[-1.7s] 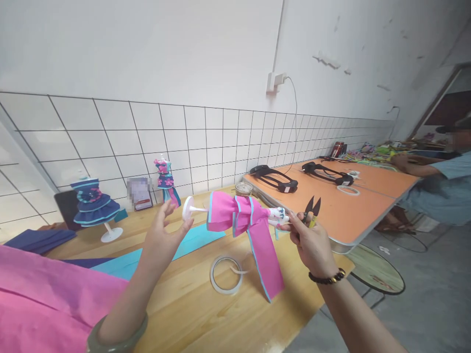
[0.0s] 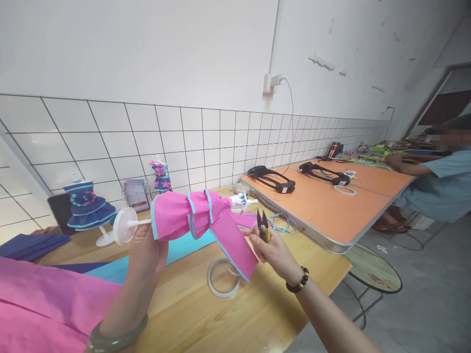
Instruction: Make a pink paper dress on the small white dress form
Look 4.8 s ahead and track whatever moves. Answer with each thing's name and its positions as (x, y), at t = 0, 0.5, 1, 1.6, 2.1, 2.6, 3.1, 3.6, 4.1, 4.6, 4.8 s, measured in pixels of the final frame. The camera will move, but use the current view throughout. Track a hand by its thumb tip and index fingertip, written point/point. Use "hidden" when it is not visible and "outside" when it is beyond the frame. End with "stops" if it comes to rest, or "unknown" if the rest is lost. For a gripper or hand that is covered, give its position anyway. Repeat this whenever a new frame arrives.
white dress form with pink tiered paper dress: (191, 214) (180, 210) (173, 212) (178, 212) (178, 212) (173, 213) (174, 213) (178, 215) stops
black and yellow thread snips: (263, 227) (242, 253) (258, 250) (253, 224) (253, 217) (248, 216) (249, 218) (248, 220) (246, 223) stops
pink paper strip with blue trim: (235, 246) (220, 269) (219, 266) (215, 264) (209, 252) (205, 242) (220, 260) (216, 254) (220, 259) (221, 250) (221, 251)
left hand: (168, 216)/(166, 216) (151, 214)/(154, 206) (148, 215)/(150, 207) (150, 216)/(150, 212) (150, 215)/(151, 213) (150, 218)/(142, 215) (148, 215)/(146, 215) (151, 217)/(152, 216) (149, 210)/(153, 200) stops
right hand: (250, 234)/(259, 243) (223, 267)/(241, 266) (245, 257)/(248, 261) (258, 227)/(262, 233) (251, 225)/(260, 220) (244, 222)/(249, 219) (246, 226)/(249, 219) (244, 226)/(249, 225) (241, 227)/(249, 224) stops

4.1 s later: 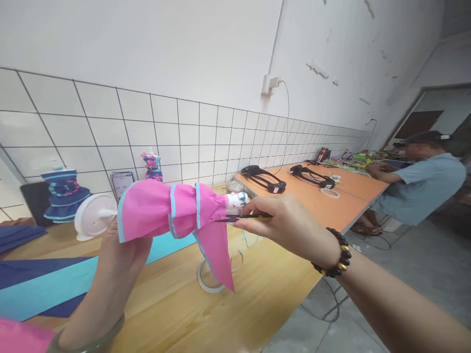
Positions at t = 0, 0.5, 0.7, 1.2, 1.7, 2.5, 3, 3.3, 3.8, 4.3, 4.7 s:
white dress form with pink tiered paper dress: (172, 210) (171, 209) (171, 211) (167, 210) (166, 208) (169, 205) (180, 212) (187, 215) (193, 218) (189, 219) (172, 212)
black and yellow thread snips: (241, 219) (240, 218) (241, 219) (240, 221) (241, 226) (249, 248) (267, 228) (246, 237) (227, 233) (254, 198) (264, 237)
pink paper strip with blue trim: (216, 253) (217, 245) (217, 245) (197, 246) (196, 236) (235, 257) (246, 244) stops
left hand: (142, 202)/(146, 192) (140, 204)/(144, 194) (140, 204)/(144, 191) (137, 209)/(140, 202) (135, 205)/(137, 199) (151, 209)/(148, 203) unknown
right hand: (237, 223)/(244, 221) (234, 224)/(244, 221) (236, 224)/(246, 223) (236, 227)/(242, 222) (228, 240)/(224, 218) (240, 249)/(244, 259) (259, 227)/(257, 225) (249, 225)/(239, 223) (233, 218)/(228, 218) (242, 203)/(241, 210) (265, 240)/(266, 239)

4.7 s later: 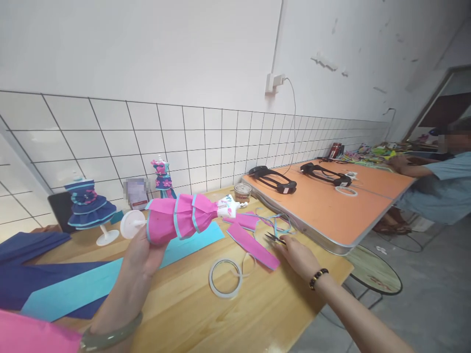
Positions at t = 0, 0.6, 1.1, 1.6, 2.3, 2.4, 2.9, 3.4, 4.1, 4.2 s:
white dress form with pink tiered paper dress: (181, 217) (203, 226) (202, 229) (204, 228) (210, 223) (214, 215) (200, 225) (200, 230) (214, 256) (214, 273)
left hand: (163, 216)/(162, 212) (180, 223)/(177, 221) (179, 222)/(171, 233) (181, 224)/(171, 236) (179, 215)/(187, 222) (180, 216)/(182, 215) (226, 250)/(235, 243) (219, 248)/(225, 247) (219, 259)/(223, 246) (217, 260)/(221, 246)
right hand: (277, 243)/(278, 242) (248, 231)/(247, 215) (240, 233)/(239, 239) (241, 230)/(241, 222) (240, 235)/(237, 222) (243, 230)/(237, 220) (231, 244)/(227, 230) (229, 242)/(225, 232) (226, 270)/(224, 250) (222, 266)/(221, 251)

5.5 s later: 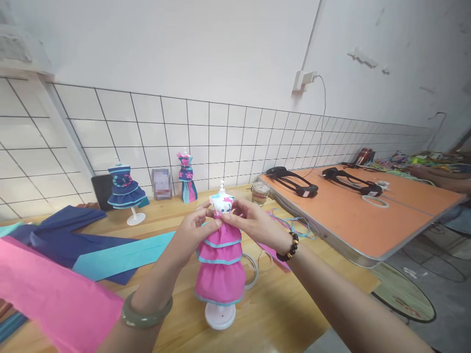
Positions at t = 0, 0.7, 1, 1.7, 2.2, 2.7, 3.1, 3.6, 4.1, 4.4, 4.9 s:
white dress form with pink tiered paper dress: (221, 257) (211, 251) (212, 250) (215, 248) (219, 248) (227, 253) (231, 249) (227, 251) (204, 222) (214, 224) (219, 225)
left hand: (224, 220)/(225, 219) (214, 213)/(213, 216) (214, 212)/(214, 218) (215, 210)/(212, 215) (221, 211)/(218, 215) (231, 221)/(231, 219) (233, 227)/(235, 220) (228, 231)/(231, 222) (201, 210)/(202, 200) (211, 215)/(211, 204) (218, 216)/(217, 206)

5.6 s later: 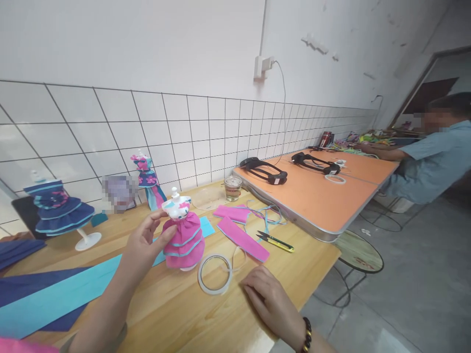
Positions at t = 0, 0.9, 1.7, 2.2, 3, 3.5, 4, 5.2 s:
pink paper strip with blue trim: (243, 239) (245, 243) (242, 276) (246, 277) (257, 288) (262, 298) (264, 287) (261, 277)
left hand: (174, 225)/(171, 213) (249, 269)/(255, 282) (246, 267)/(256, 263) (244, 268)/(251, 261) (248, 273)/(246, 259) (245, 269)/(239, 287) (240, 262)/(239, 272) (237, 261)/(238, 268)
right hand: (248, 287)/(241, 291) (270, 255)/(265, 257) (261, 295)/(258, 282) (267, 291)/(259, 289) (269, 281)/(267, 288) (272, 282)/(269, 291) (287, 272)/(283, 278) (291, 259)/(287, 257)

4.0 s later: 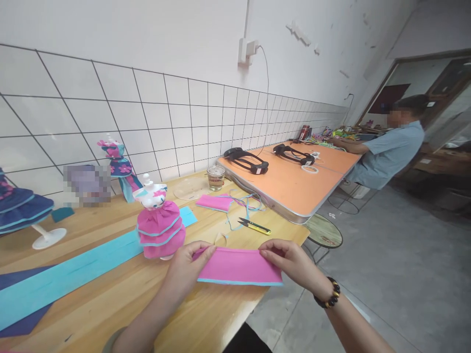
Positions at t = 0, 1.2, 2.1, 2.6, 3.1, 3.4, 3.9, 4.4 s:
pink paper strip with blue trim: (240, 267) (238, 258) (234, 267) (224, 265) (245, 233) (232, 227) (241, 233) (241, 233)
left hand: (218, 247)/(217, 256) (216, 246)/(217, 253) (219, 252)/(221, 259) (217, 252)/(221, 255) (154, 225)/(154, 212) (97, 207)/(86, 191) (165, 214)/(130, 184) (163, 208)/(133, 180)
right hand: (261, 251)/(259, 257) (266, 241)/(263, 239) (242, 249)/(236, 242) (226, 251)/(225, 257) (241, 218)/(240, 224) (236, 217)/(233, 215) (224, 245)/(217, 239) (220, 264)/(209, 260)

